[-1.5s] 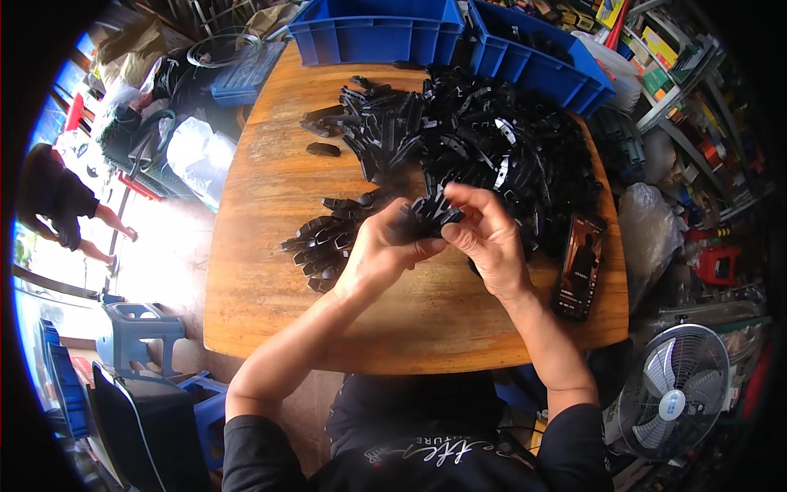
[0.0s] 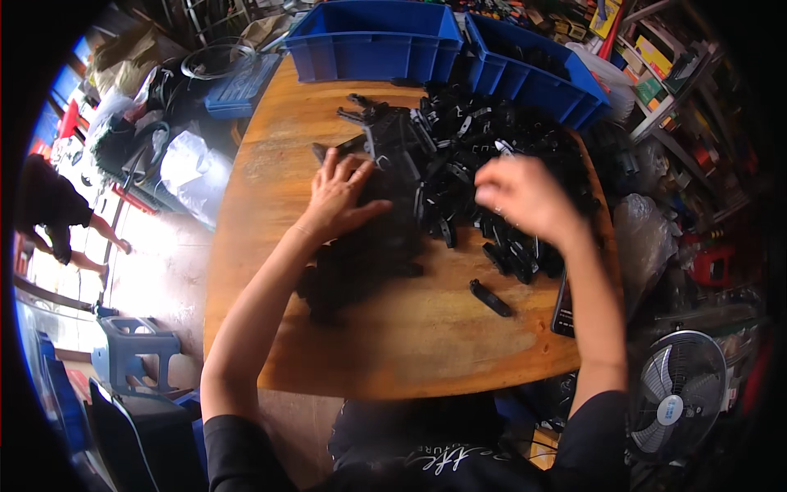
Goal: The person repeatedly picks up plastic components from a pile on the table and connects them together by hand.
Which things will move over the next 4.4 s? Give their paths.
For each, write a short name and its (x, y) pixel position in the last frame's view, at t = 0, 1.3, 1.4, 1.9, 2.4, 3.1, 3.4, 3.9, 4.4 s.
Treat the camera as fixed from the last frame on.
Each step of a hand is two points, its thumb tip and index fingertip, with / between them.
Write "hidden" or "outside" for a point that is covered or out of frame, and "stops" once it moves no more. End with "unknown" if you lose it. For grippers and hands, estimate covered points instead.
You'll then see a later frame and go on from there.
bunch of black plastic clips: hidden (438, 253) (437, 252) (435, 262) (457, 268) (391, 212) (368, 194) (438, 248) (447, 260)
black plastic clip piece: hidden (454, 283) (457, 287) (461, 267) hidden hidden hidden hidden hidden
left hand: (384, 207)/(372, 164) (420, 278)/(433, 245) (427, 280)/(434, 249) (433, 257)/(440, 273) (458, 293)/(444, 269) (383, 230)/(367, 211) (369, 206)/(355, 194) (447, 272)/(451, 262) (464, 281)/(448, 266)
right hand: (481, 196)/(482, 183) (455, 297)/(446, 279) (461, 298)/(448, 280) (461, 275)/(463, 253) (467, 278)/(469, 243) (442, 268)/(444, 251) (463, 256)/(472, 246) (474, 260)/(487, 248) (466, 264)/(468, 236)

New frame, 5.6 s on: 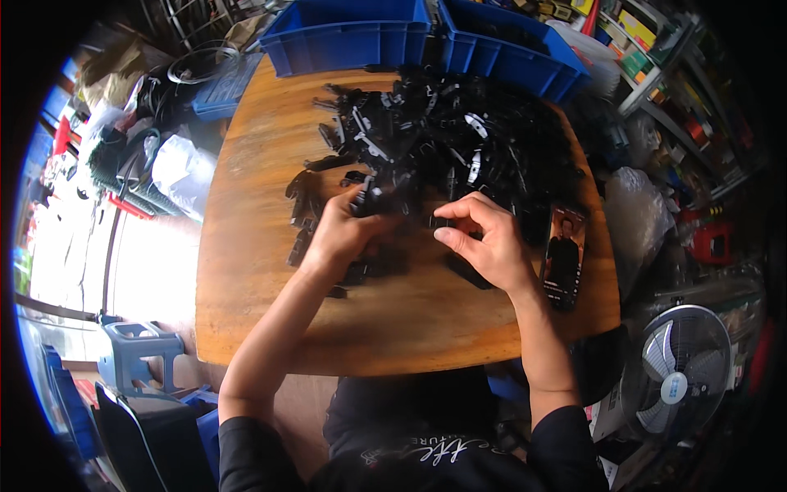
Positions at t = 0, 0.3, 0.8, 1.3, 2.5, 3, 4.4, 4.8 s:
bunch of black plastic clips: (373, 199) (406, 221) (407, 221) (428, 230) hidden hidden hidden hidden
bunch of black plastic clips: hidden hidden hidden hidden (385, 213) (387, 209) (386, 219) (332, 200)
left hand: (394, 222)/(394, 206) (412, 247)/(409, 223) (426, 244)/(419, 223) (425, 267)/(411, 185) (365, 203)/(374, 205) (384, 210)/(392, 224) (387, 246)/(385, 228) (364, 200)/(359, 181)
right hand: (442, 232)/(442, 218) (433, 228)/(435, 213) (430, 229)/(431, 199) (406, 248)/(415, 221) (437, 243)/(436, 227) (402, 229)/(410, 215) (408, 206)/(415, 191) (429, 209)/(429, 204)

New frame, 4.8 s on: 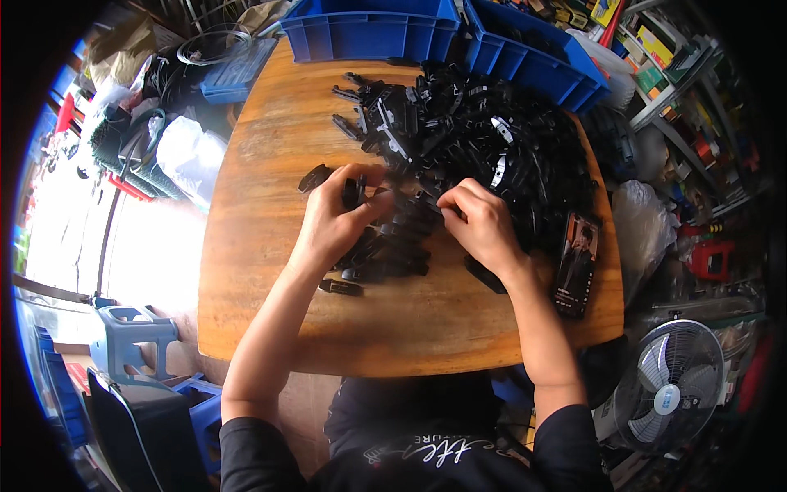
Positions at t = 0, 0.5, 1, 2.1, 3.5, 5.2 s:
bunch of black plastic clips: (353, 194) (333, 182) (355, 186) (398, 222) (341, 179) (389, 211)
left hand: (387, 197)/(381, 176) (361, 194)/(356, 189) (372, 199)/(378, 197) (406, 245)/(412, 215) (369, 189)/(366, 175) (406, 230)/(395, 207)
right hand: (449, 210)/(449, 206) (418, 235)/(416, 222) (403, 220)/(408, 214) (436, 207)/(432, 198) (445, 216)/(447, 208) (416, 220)/(418, 206)

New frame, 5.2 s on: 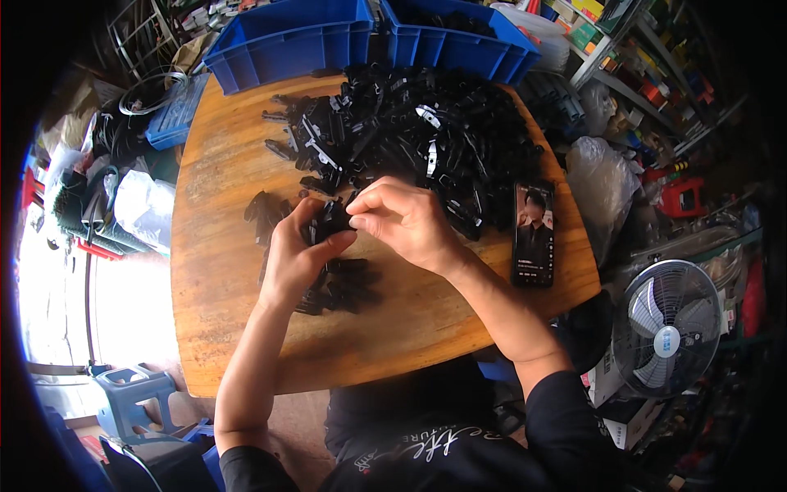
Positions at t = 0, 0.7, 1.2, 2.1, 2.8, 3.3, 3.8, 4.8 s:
bunch of black plastic clips: (330, 221) (323, 218) (352, 195) hidden hidden hidden hidden hidden
bunch of black plastic clips: hidden hidden hidden hidden (351, 220) (345, 215) (341, 210) (368, 218)
left hand: (351, 236)/(337, 215) (346, 220)/(343, 216) (308, 210)/(335, 184) (342, 197)/(347, 178) (344, 231)/(342, 211) (354, 229)/(350, 217) (354, 229)/(351, 216) (369, 247)/(363, 220)
right hand: (356, 224)/(355, 210) (345, 212)/(352, 209) (330, 223)/(338, 191) (415, 199)/(406, 179) (416, 212)/(419, 200) (404, 206)/(405, 184) (374, 230)/(378, 207) (369, 234)/(373, 206)

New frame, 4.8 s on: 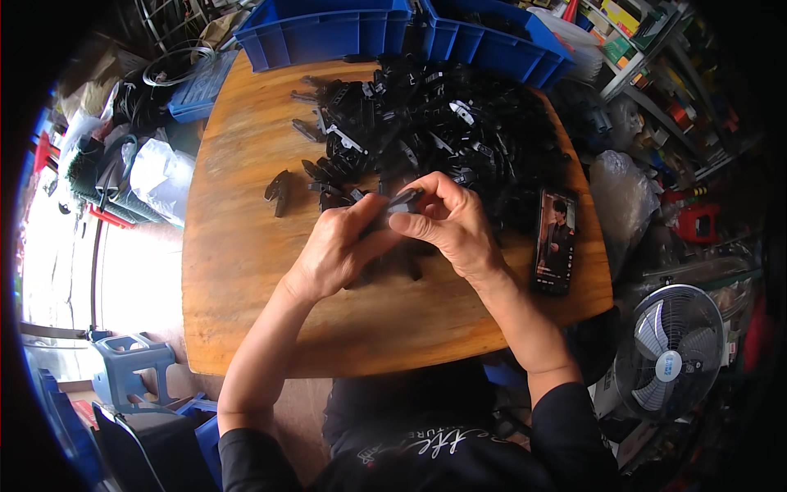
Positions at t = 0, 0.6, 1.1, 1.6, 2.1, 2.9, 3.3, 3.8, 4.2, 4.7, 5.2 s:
bunch of black plastic clips: (393, 209) (334, 205) (349, 211) (357, 203) (358, 203) (399, 227) (307, 178) (338, 191) (352, 211) (355, 207) (368, 212)
left hand: (392, 239)/(387, 210) (359, 202)/(364, 185) (374, 207)/(375, 181) (376, 216)/(376, 202) (375, 221)/(373, 205) (402, 252)/(397, 228) (335, 199)/(337, 180) (358, 202)/(344, 168) (361, 215)/(375, 190) (374, 216)/(384, 198) (378, 229)/(388, 210)
right hand: (394, 225)/(399, 197) (405, 213)/(404, 192) (399, 204)/(411, 194) (426, 249)/(424, 230) (433, 239)/(432, 221) (409, 236)/(413, 217) (394, 144)/(385, 143) (426, 247)/(418, 234) (406, 225)/(402, 201) (407, 217)/(403, 205) (411, 218)/(405, 201)

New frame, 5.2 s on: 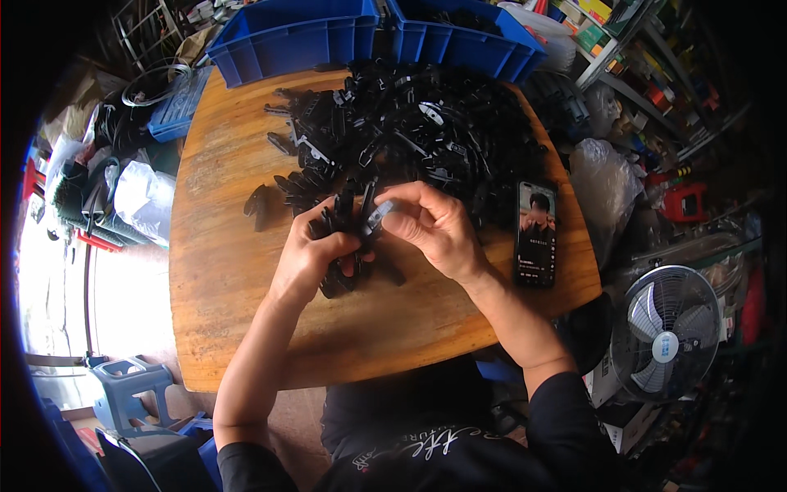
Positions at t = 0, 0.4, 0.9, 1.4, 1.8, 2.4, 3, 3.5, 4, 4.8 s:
bunch of black plastic clips: (344, 219) (354, 215) (366, 226) (407, 202) hidden hidden hidden hidden hidden hidden
bunch of black plastic clips: hidden hidden hidden hidden (304, 186) (331, 202) (340, 198) (362, 226) (361, 226) (336, 227)
left hand: (355, 235)/(364, 215) (381, 238)/(369, 221) (394, 255)/(372, 183) (389, 252)/(364, 177) (299, 196)/(301, 177) (332, 201)/(349, 192) (337, 217)/(349, 203) (377, 249)/(369, 208) (378, 242)/(372, 215) (367, 237)/(359, 233)
right hand: (386, 222)/(380, 206) (388, 213)/(384, 185) (381, 238)/(385, 203) (394, 194)/(395, 180) (411, 46)/(414, 43) (385, 222)/(379, 212) (369, 234)/(372, 214) (377, 221)/(380, 204) (369, 222)/(376, 198) (424, 188)/(435, 184)

